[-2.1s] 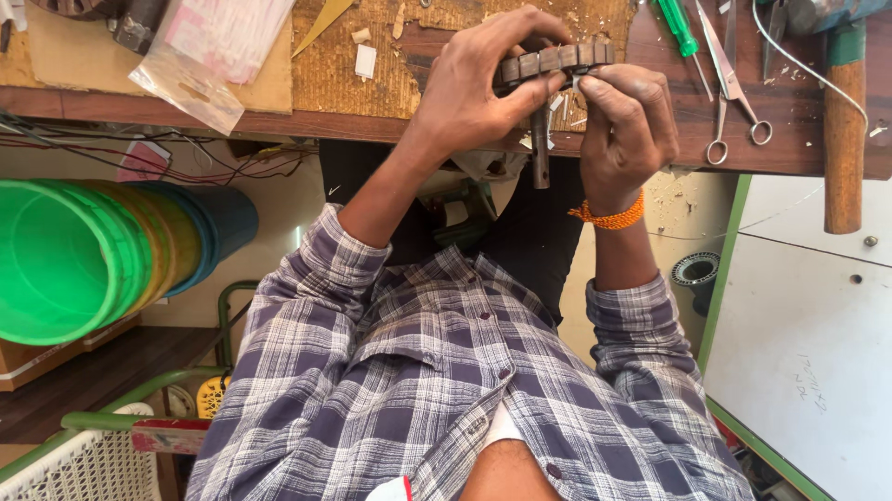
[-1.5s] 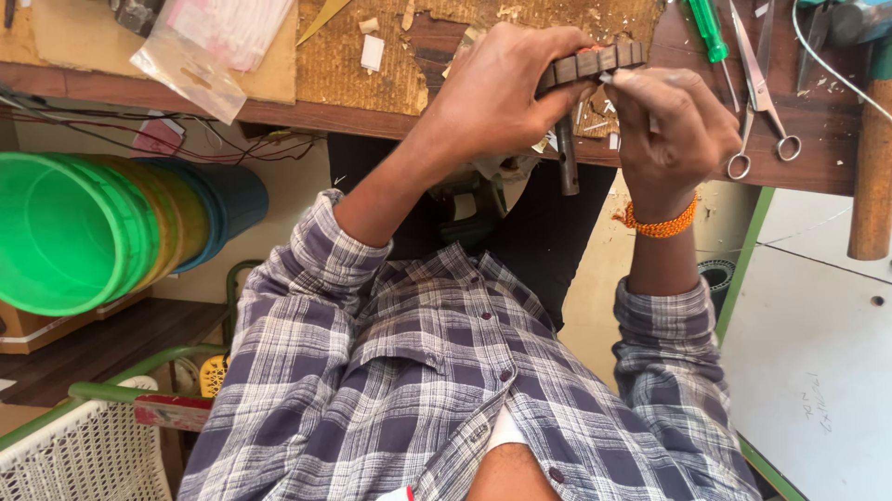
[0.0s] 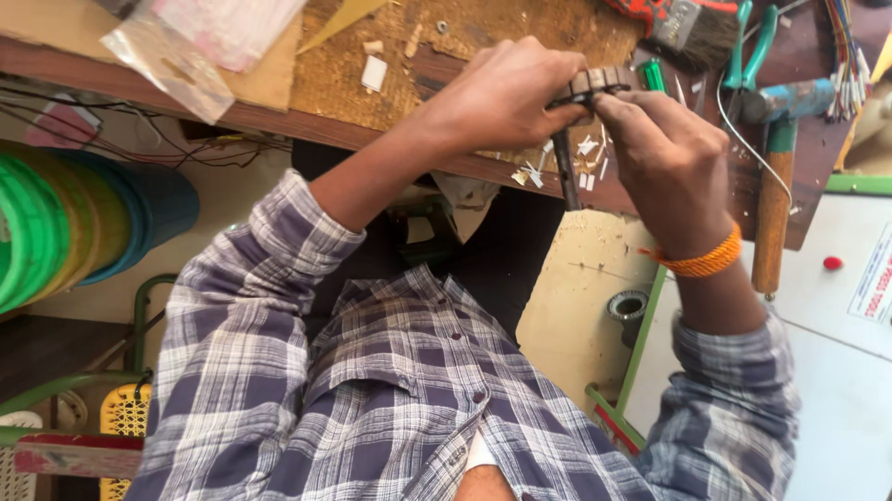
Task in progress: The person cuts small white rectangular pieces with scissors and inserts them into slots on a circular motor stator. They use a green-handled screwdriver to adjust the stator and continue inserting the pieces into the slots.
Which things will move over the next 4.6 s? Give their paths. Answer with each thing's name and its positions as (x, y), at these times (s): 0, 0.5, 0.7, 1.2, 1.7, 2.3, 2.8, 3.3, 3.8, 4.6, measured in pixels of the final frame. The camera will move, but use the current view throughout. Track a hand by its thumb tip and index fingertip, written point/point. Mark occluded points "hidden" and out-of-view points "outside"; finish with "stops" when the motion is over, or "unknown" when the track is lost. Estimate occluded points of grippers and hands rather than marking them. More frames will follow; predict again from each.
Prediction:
circular motor stator with shaft: (578, 88) (577, 75) (576, 73) (567, 110) (532, 133) (534, 148) (531, 168) (535, 152) (525, 141) (513, 145)
left hand: (580, 111)/(561, 93) (583, 101)/(561, 82) (581, 103)/(560, 82) (571, 137)/(568, 100) (530, 167)/(528, 110) (531, 169)/(523, 126) (523, 185)/(521, 150) (530, 170)/(520, 134) (525, 158)/(519, 118) (503, 168)/(500, 118)
right hand: (614, 111)/(607, 104) (606, 86)/(601, 79) (604, 85)/(610, 82) (578, 128)/(624, 94) (540, 150)/(560, 112) (533, 167)/(559, 117) (538, 182)/(550, 155) (550, 157)/(560, 128) (531, 155)/(560, 108) (522, 156)/(542, 121)

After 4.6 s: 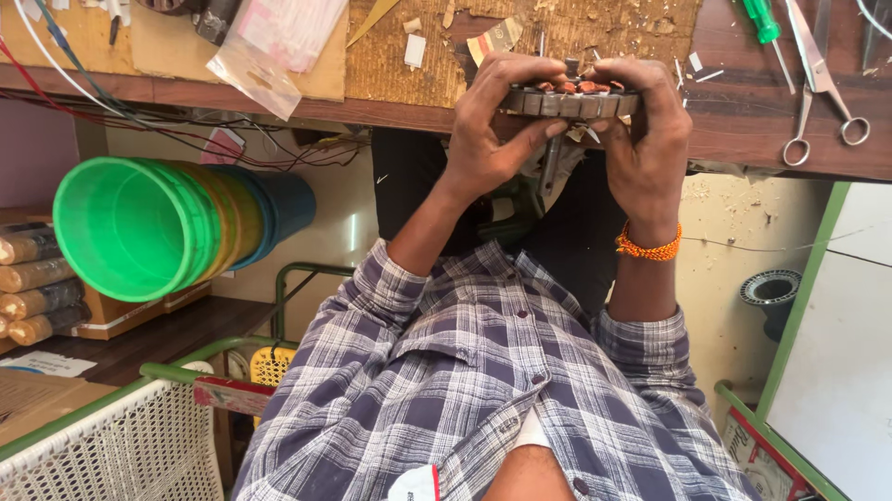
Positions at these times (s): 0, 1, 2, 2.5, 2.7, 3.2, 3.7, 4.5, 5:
circular motor stator with shaft: (570, 102) (577, 131) (624, 81) (612, 83) stops
green-handled screwdriver: (767, 31) (767, 31) (818, 47) (845, 137) (832, 153) (852, 183) (733, 152) (692, 150) (688, 136)
left hand: (563, 129)/(552, 74) (581, 161)/(558, 124) (618, 112)/(612, 64) (590, 134)/(617, 80) (597, 134)/(613, 79) (605, 137)/(607, 100) (600, 134)/(609, 90) (597, 128)/(632, 95) (601, 124)/(634, 92)
right hand: (580, 112)/(604, 69) (595, 131)/(611, 122) (792, 58)/(849, 5) (844, 141)/(887, 124) (826, 162)/(876, 141) (860, 193)/outside (723, 154)/(787, 142) (674, 151)/(730, 136) (664, 125)/(706, 107)

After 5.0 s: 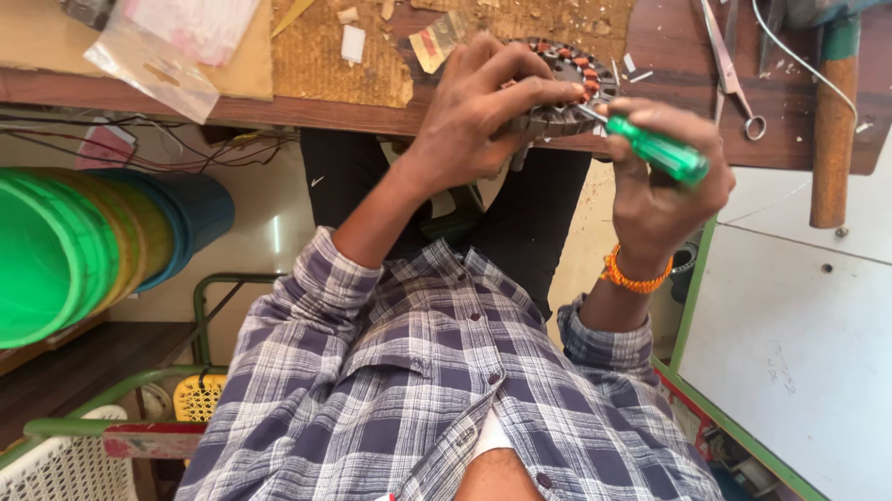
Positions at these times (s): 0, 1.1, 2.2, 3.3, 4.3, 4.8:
circular motor stator with shaft: (556, 86) (528, 89) (518, 97) (516, 92) (502, 105) (495, 84)
green-handled screwdriver: (636, 138) (637, 145) (630, 107) (701, 156) (681, 158) (696, 161)
left hand: (544, 121)/(576, 90) (528, 131)/(536, 86) (514, 143)/(539, 110) (517, 121)/(533, 107) (519, 161)/(521, 126) (497, 114)/(485, 78)
right hand: (609, 125)/(645, 108) (626, 145)/(648, 119) (603, 107)/(619, 62) (699, 157)/(699, 134) (679, 159)/(674, 139) (694, 162)/(692, 146)

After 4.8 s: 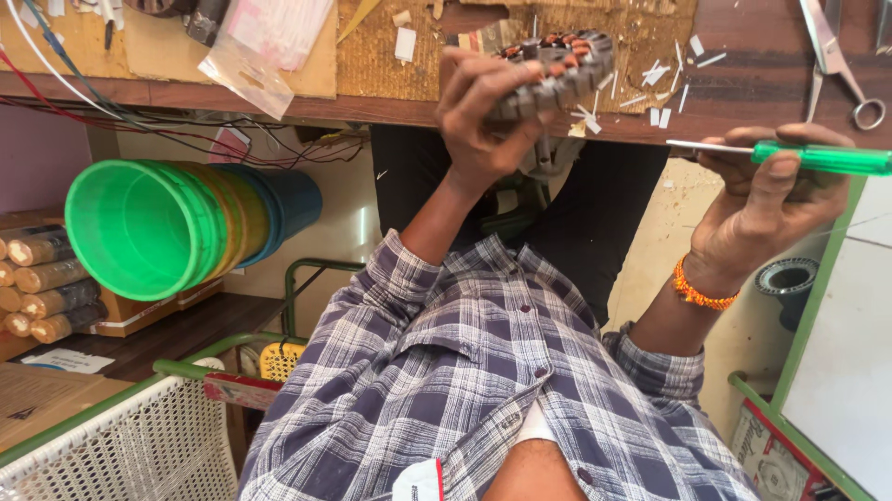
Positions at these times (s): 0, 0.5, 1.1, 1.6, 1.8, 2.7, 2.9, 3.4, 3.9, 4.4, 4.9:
circular motor stator with shaft: (548, 77) (562, 11) (573, 16) (576, 14) (582, 18) (607, 21) (610, 25) (605, 25) (621, 16) (637, 15) (633, 24)
green-handled screwdriver: (780, 154) (756, 132) (711, 28) (694, 19) (678, 45) outside outside (737, 35) (718, 69) (805, 14) (802, 10)
left hand: (551, 107)/(535, 71) (551, 40)/outside (574, 40)/outside (598, 35)/outside (599, 39)/outside (621, 46)/outside (630, 50)/outside (625, 42)/outside (637, 33)/outside (675, 25)/outside (631, 33)/outside
right hand: (779, 156)/(782, 138) (761, 135)/(758, 112) (682, 33)/outside (666, 19)/outside (649, 29)/(671, 7) outside (763, 1)/outside (707, 36)/outside (706, 52)/(732, 26) (793, 10)/outside (787, 8)/outside

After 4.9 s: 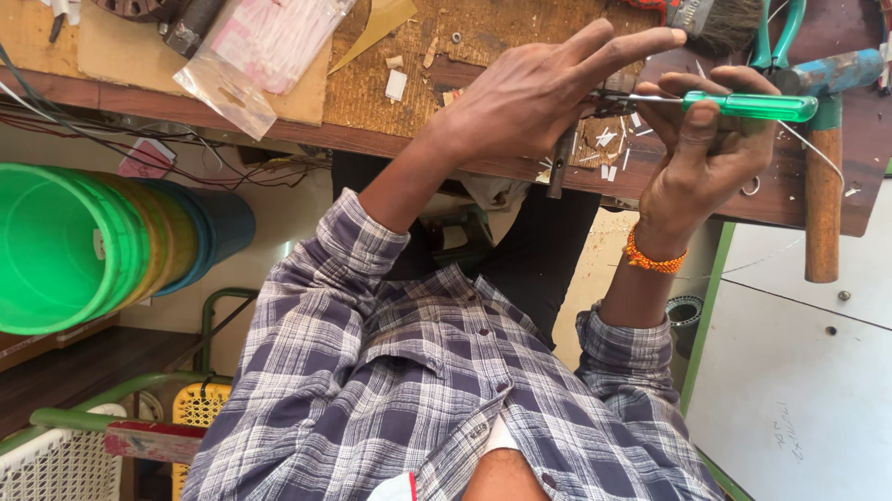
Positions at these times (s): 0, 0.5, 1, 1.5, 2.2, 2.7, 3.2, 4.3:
circular motor stator with shaft: (588, 95) (597, 95) (611, 87) (603, 72) (541, 88) (554, 100) (565, 120) (579, 126)
green-handled screwdriver: (714, 103) (707, 121) (732, 131) (797, 182) (602, 150) (633, 183) (612, 208) (603, 202)
left hand: (582, 102)/(665, 33) (619, 113)/(650, 13) (640, 106)/(687, 24) (616, 98)/(639, 6) (538, 165)/(516, 19) (557, 179)/(518, 41) (575, 204)/(530, 71) (597, 206)/(545, 81)
right hand: (705, 100)/(727, 70) (693, 115)/(727, 85) (723, 131)/(731, 106) (816, 193)/(788, 170) (591, 144)/(625, 104) (631, 184)/(637, 151) (607, 200)/(614, 178) (584, 201)/(596, 179)

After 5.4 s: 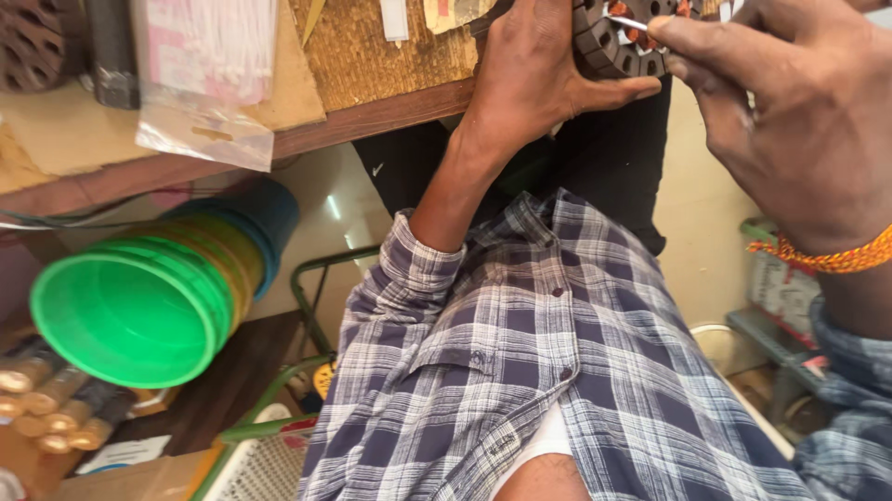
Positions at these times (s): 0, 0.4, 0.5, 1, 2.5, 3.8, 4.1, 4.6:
circular motor stator with shaft: (634, 17) outside outside outside outside outside outside outside
green-handled screwdriver: (676, 42) (749, 59) (765, 62) (836, 79) hidden outside stops
left hand: (648, 87)/outside (650, 75)/outside (648, 80)/outside (649, 80)/outside outside outside outside outside
right hand: (686, 74)/(666, 42) (628, 103)/(622, 41) (628, 109)/(622, 38) (799, 83)/(842, 17) outside (753, 6)/(736, 9) (727, 12)/(714, 13) (723, 26)/(707, 26)

